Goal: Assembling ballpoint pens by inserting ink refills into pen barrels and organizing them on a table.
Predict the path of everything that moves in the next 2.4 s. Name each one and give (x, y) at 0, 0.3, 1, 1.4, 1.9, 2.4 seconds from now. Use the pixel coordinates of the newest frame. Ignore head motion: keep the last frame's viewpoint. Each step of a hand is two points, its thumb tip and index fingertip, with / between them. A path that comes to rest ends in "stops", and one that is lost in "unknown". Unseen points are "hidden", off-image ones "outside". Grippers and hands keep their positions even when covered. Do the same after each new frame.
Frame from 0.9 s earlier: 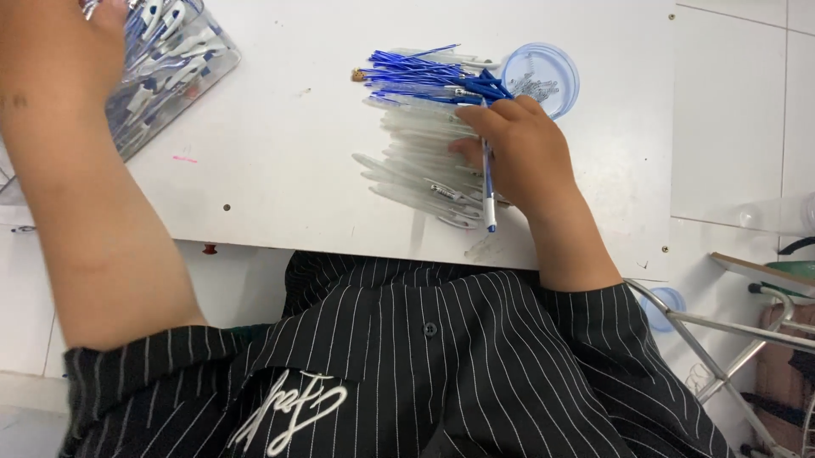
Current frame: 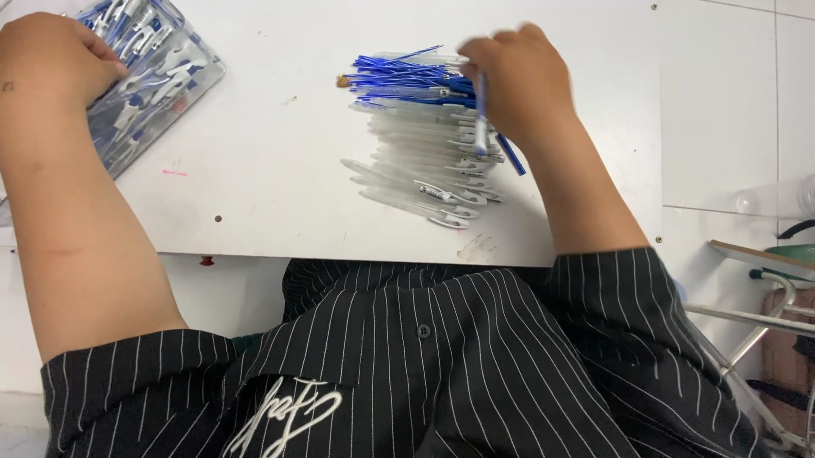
blue and white ballpoint pen: (481, 108) (420, 87) (433, 111) (517, 70) (544, 78) (510, 103)
left hand: (123, 70)/(114, 74) (125, 77)/(117, 74) (65, 16)/(64, 30) (222, 26)/(225, 41) (451, 57)/(457, 38) (447, 72)/(453, 38)
right hand: (471, 63)/(463, 58) (442, 53)/(427, 58) (472, 70)/(450, 79) (479, 21)/(465, 16) (481, 51)/(481, 27) (457, 64)/(449, 54)

